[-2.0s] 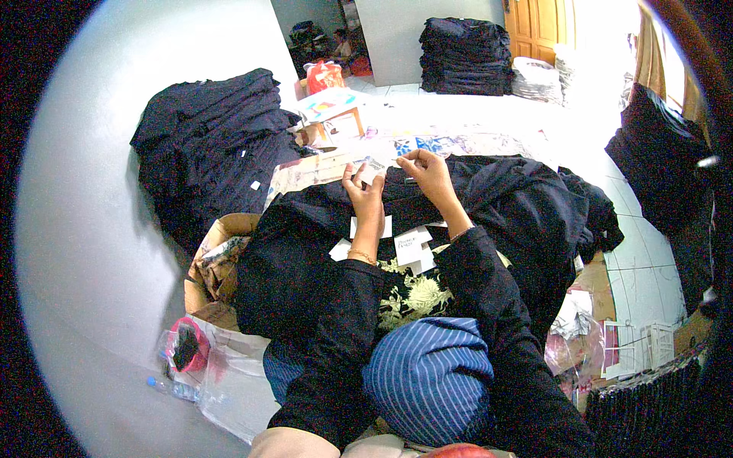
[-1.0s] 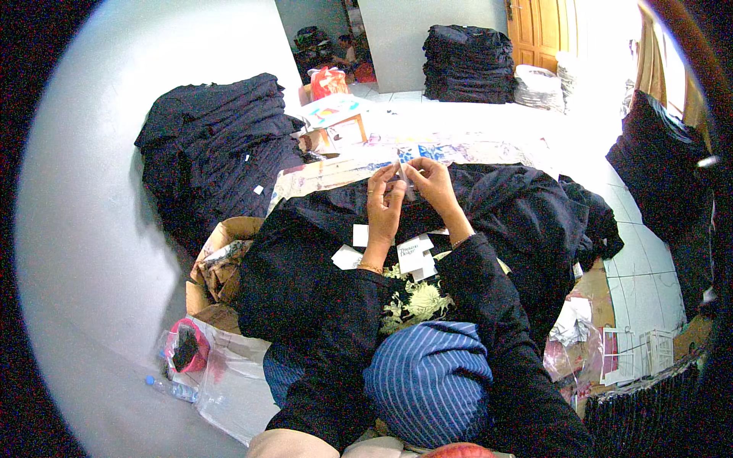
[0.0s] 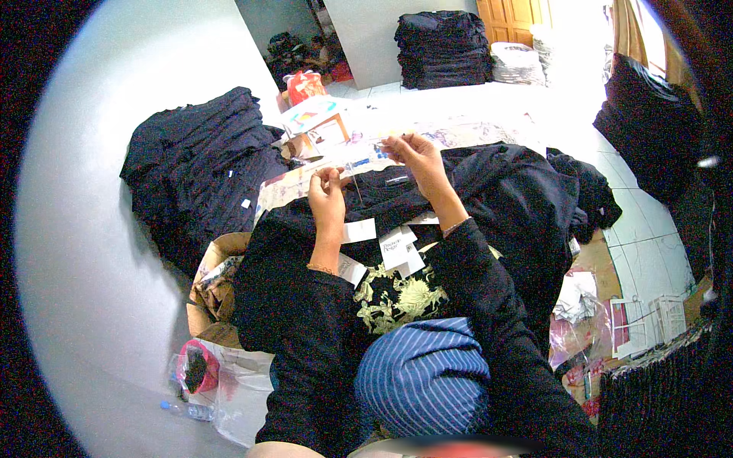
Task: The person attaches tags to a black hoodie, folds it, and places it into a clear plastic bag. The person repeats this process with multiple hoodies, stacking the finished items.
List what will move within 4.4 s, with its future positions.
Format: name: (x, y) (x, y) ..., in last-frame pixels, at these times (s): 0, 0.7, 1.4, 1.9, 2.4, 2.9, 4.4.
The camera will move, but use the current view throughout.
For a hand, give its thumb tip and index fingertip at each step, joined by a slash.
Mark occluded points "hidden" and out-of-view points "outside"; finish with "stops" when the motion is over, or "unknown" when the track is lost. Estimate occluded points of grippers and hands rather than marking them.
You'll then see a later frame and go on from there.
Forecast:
white paper hang tag: (357, 189) (438, 131) (452, 178) (453, 176) (450, 176) (450, 175) (426, 173)
left hand: (333, 167)/(334, 168) (376, 139)/(372, 133) (393, 178)/(387, 179) (396, 177)/(389, 178) (395, 176)/(390, 175) (395, 175)/(391, 176) (389, 173)/(380, 160)
right hand: (392, 138)/(386, 142) (428, 123)/(430, 120) (397, 187)/(406, 183) (398, 176)/(404, 174) (396, 176)/(402, 174) (398, 177)/(402, 173) (395, 167)/(397, 167)

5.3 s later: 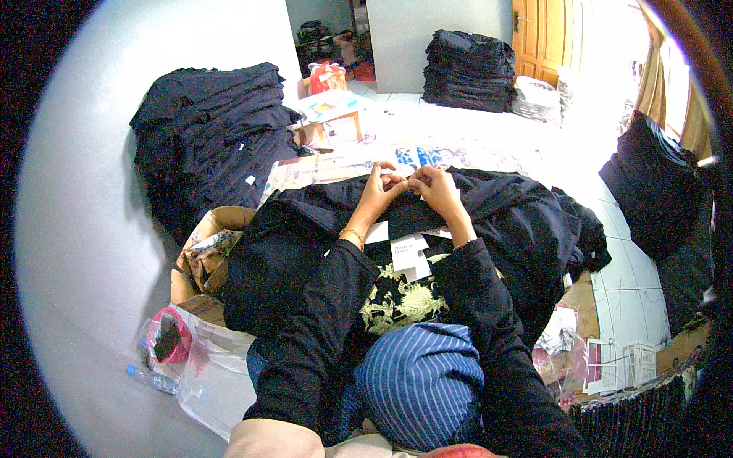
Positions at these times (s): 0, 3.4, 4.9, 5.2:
white paper hang tag: hidden (455, 196) (462, 237) (457, 232)
white paper hang tag: (377, 232) (377, 232) (394, 129) (367, 175)
left hand: (407, 183)/(395, 169) (169, 366)/(127, 289) (382, 119)/(394, 116) (369, 175)/(371, 164)
right hand: (413, 181)/(414, 179) (407, 184)/(412, 181) (468, 226)/(468, 224) (462, 216)/(462, 210)

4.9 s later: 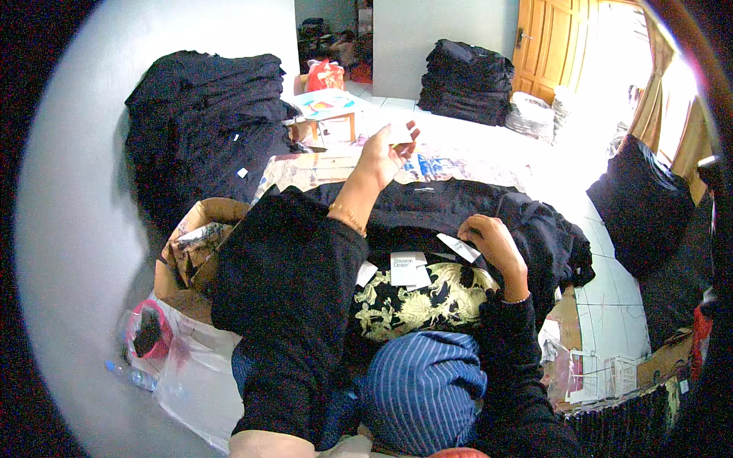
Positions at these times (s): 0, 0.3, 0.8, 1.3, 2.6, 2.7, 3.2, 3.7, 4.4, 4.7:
white paper hang tag: (400, 134) (365, 178) (376, 172) (374, 175) (398, 192) (398, 193) (400, 193) (390, 191) (429, 194) (439, 198)
left hand: (390, 123)/(402, 121) (370, 178)/(371, 167) (376, 174)/(375, 170) (372, 172)/(373, 170) (403, 191)/(394, 180) (401, 191)/(394, 181) (401, 191)/(398, 182) (384, 172)/(380, 175) (430, 147)/(429, 142) (427, 164)/(423, 160)
right hand: (467, 236)/(466, 234) (462, 226)/(462, 221) (434, 273)/(433, 270) (450, 281)/(453, 275) (408, 183)/(411, 183) (409, 183)/(412, 183) (408, 182)/(413, 182) (412, 177)/(417, 176) (436, 163)/(434, 159) (485, 162)/(488, 161)

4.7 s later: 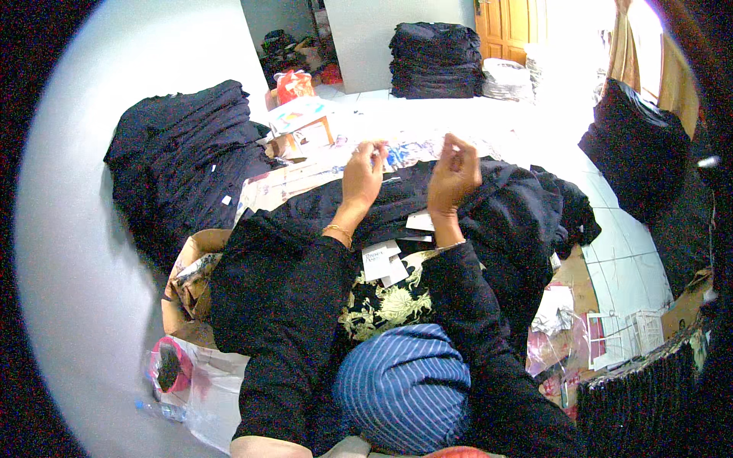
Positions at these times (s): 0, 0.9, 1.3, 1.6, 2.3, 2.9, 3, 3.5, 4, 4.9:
white paper hang tag: (414, 185) (447, 190) (446, 190) (445, 189) (420, 190) (398, 192) (398, 192) (397, 193) (415, 198) (415, 198)
left hand: (387, 155)/(383, 151) (396, 178)/(388, 177) (388, 174)/(384, 177) (390, 174)/(388, 173) (372, 167)/(376, 165) (388, 176)/(388, 165) (388, 177)/(387, 165) (385, 178)/(374, 163) (376, 181)/(366, 182) (370, 249)/(372, 243)
right hand: (441, 138)/(445, 136) (401, 180)/(404, 181) (398, 179)/(405, 180) (397, 181)/(404, 180) (395, 169)/(395, 162) (392, 172)/(395, 172) (393, 173)/(395, 172) (393, 178)/(395, 177) (448, 152)/(447, 150) (412, 154)/(408, 163)

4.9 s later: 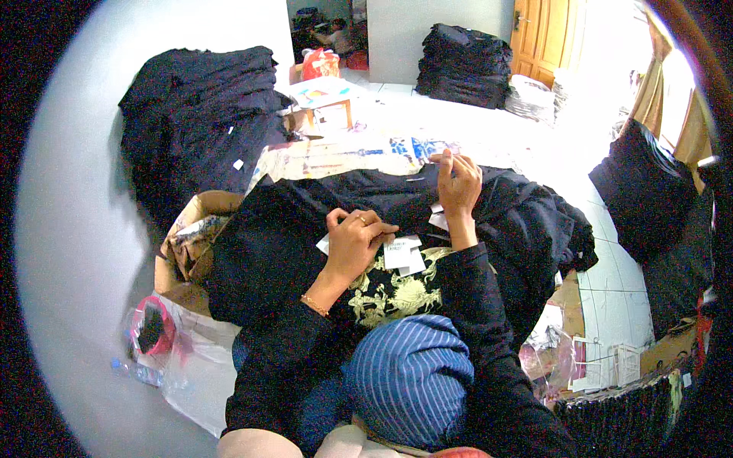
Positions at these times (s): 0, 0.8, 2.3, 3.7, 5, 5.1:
white paper hang tag: (325, 244) (343, 257) (348, 170) (363, 169) stops
white paper hang tag: hidden (323, 248) (338, 157) (353, 155) stops
left hand: (389, 236)/(392, 230) (336, 256)/(318, 231) (347, 160)/(337, 144) (367, 160)/(365, 151) stops
right hand: (446, 152)/(439, 160) (429, 166)/(433, 181) (506, 309)/(498, 305) (548, 360)/(551, 358) (530, 369)/(531, 362) (531, 361)/(532, 352)

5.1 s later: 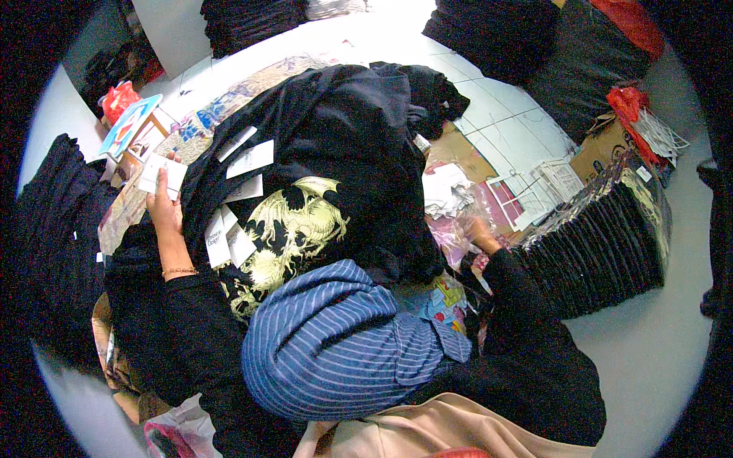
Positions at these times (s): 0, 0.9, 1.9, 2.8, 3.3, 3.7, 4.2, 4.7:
white paper hang tag: (170, 179) (183, 168) (184, 164) (185, 162) (189, 161) (192, 164) (194, 164) (184, 166)
white paper hang tag: (152, 173) (167, 170) (166, 168) (167, 168) (169, 169) (172, 169) (169, 175) (162, 179)
left hand: (162, 169)/(161, 161) (175, 164)/(175, 155) (174, 160)/(175, 153) (173, 161)/(174, 154) (185, 157)/(179, 154) (191, 157)/(186, 153) (181, 157)/(185, 154) (167, 162)/(170, 159)
right hand: (460, 226)/(455, 218) (471, 200)/(470, 201) (475, 153)/(484, 148) (272, 208)/(270, 202) (206, 148)/(214, 142) (191, 147)/(197, 140) (189, 149)/(194, 144) (213, 99)/(208, 103)

